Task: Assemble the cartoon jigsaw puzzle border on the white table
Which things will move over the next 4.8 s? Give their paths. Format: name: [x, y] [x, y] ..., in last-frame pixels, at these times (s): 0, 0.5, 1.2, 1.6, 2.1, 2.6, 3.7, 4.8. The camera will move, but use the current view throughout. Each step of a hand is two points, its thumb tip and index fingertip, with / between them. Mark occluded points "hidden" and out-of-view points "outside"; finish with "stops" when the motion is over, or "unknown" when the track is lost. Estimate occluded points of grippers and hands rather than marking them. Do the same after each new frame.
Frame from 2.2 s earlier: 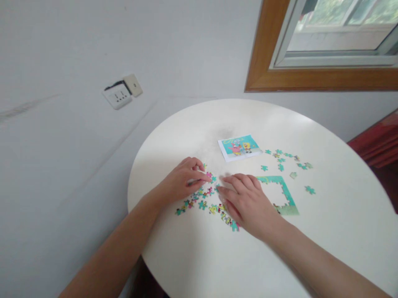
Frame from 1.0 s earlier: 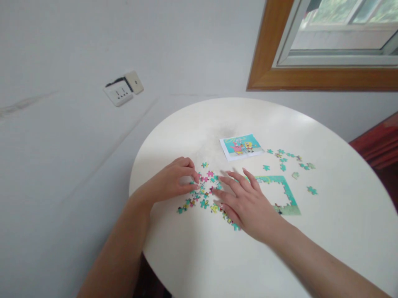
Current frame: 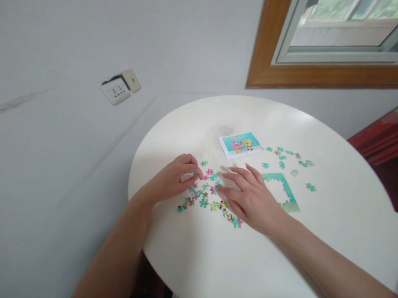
left hand: [195, 177]/[203, 180] [191, 177]/[200, 182] [192, 179]/[199, 179] [191, 178]/[198, 184] [193, 200]/[193, 191] [192, 185]/[198, 185] [194, 174]/[198, 172] [188, 178]/[188, 179]
right hand: [226, 198]/[217, 193] [227, 201]/[216, 195] [225, 203]/[212, 195] [219, 207]/[208, 194] [223, 203]/[210, 191] [227, 200]/[211, 190] [232, 198]/[216, 191] [236, 199]/[219, 192]

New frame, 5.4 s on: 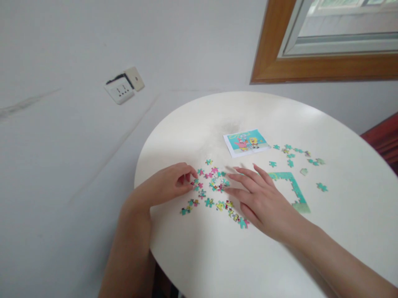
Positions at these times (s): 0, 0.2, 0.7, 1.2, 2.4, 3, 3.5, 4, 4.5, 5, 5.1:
left hand: [191, 186]/[195, 181] [192, 184]/[196, 181] [192, 180]/[196, 179] [199, 196]/[199, 191] [200, 196]/[202, 192] [193, 180]/[199, 180] [198, 188]/[203, 182] [200, 193]/[204, 191] [198, 191]/[204, 188] [201, 192]/[204, 190] [201, 192]/[204, 190]
right hand: [241, 199]/[224, 193] [241, 200]/[224, 194] [241, 199]/[224, 193] [240, 199]/[224, 193] [239, 200]/[224, 194] [240, 199]/[224, 194] [240, 199]/[224, 195] [246, 194]/[229, 188] stops

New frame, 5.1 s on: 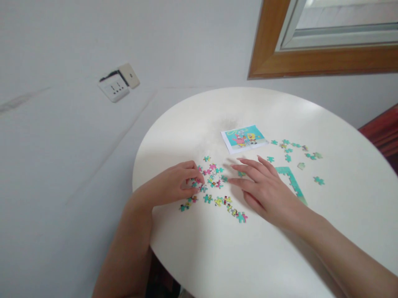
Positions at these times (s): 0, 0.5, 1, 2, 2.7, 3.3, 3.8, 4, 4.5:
left hand: [199, 189]/[203, 187] [198, 189]/[201, 188] [200, 183]/[201, 182] [200, 176]/[205, 174] [203, 175]/[206, 174] [193, 170]/[204, 169] [184, 166]/[200, 162] [185, 166]/[200, 162] [205, 164]/[216, 161]
right hand: [245, 189]/[228, 184] [249, 186]/[232, 180] [278, 164]/[258, 158] [282, 163]/[262, 158] [284, 163]/[262, 159] [282, 164]/[262, 161] [282, 164]/[262, 162] [279, 164]/[260, 162] [257, 179]/[240, 170]

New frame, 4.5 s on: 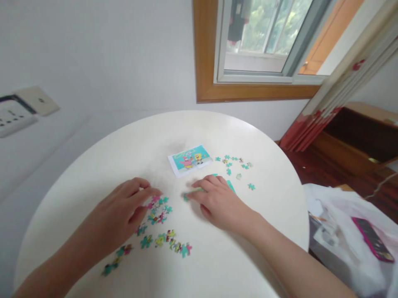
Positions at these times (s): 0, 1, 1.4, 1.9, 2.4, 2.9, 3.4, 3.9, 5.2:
pink and yellow puzzle piece: [241, 161] [241, 161] [249, 163] [247, 161] [246, 161] [234, 162] [214, 187] [209, 194] [210, 220]
left hand: [143, 202]/[159, 195] [176, 186]/[187, 184] [176, 185]/[187, 183] [169, 183]/[183, 181] [170, 187]/[186, 183] [175, 189]/[191, 187] [203, 202]/[209, 196] [204, 200]/[207, 196] [204, 226]/[204, 227]
right hand: [201, 204]/[185, 199] [254, 158]/[249, 157] [240, 161]/[241, 160] [242, 160]/[244, 161] [242, 161]/[243, 161] [235, 163]/[233, 162] [218, 184]/[215, 187] [213, 191]/[210, 198] [225, 186]/[219, 192]

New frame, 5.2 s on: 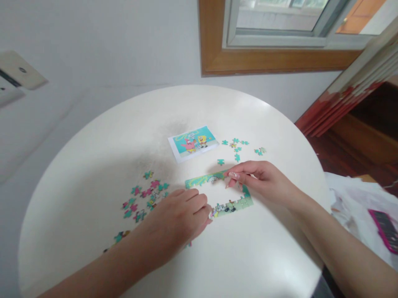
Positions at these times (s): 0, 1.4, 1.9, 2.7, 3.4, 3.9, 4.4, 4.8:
pink and yellow puzzle piece: [213, 214] [251, 150] [250, 151] stops
green and yellow puzzle piece: [233, 145] [233, 145] [233, 145] [235, 147] [206, 185] [204, 187] stops
left hand: [206, 216]/[207, 216] [205, 198]/[210, 183] [193, 188]/[201, 176] [189, 184]/[196, 173] [208, 192]/[206, 197] [202, 191]/[200, 200] [199, 185]/[199, 196] [198, 186]/[197, 198]
right hand: [232, 175]/[224, 180] [252, 147]/[252, 150] [238, 145]/[233, 143] [236, 148]/[236, 147] [208, 180]/[212, 184] [213, 180]/[211, 187] [209, 195]/[211, 198] [212, 187]/[211, 198]

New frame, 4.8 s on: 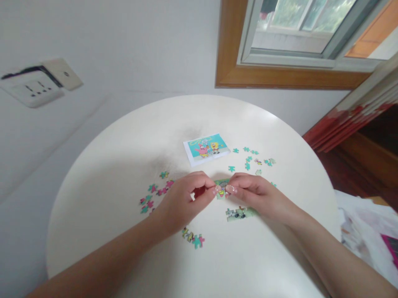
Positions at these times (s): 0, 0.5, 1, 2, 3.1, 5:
green and yellow puzzle piece: [221, 192] [223, 191] [223, 214] stops
left hand: [214, 188]/[211, 200] [217, 190]/[215, 199] [218, 214]/[212, 224] [218, 214]/[208, 222] [213, 220]/[215, 215] [214, 217]/[221, 221]
right hand: [228, 190]/[225, 201] [229, 190]/[226, 198] [246, 205]/[242, 213] [242, 214]/[240, 228] [243, 217]/[239, 230] [319, 132]/[317, 130]

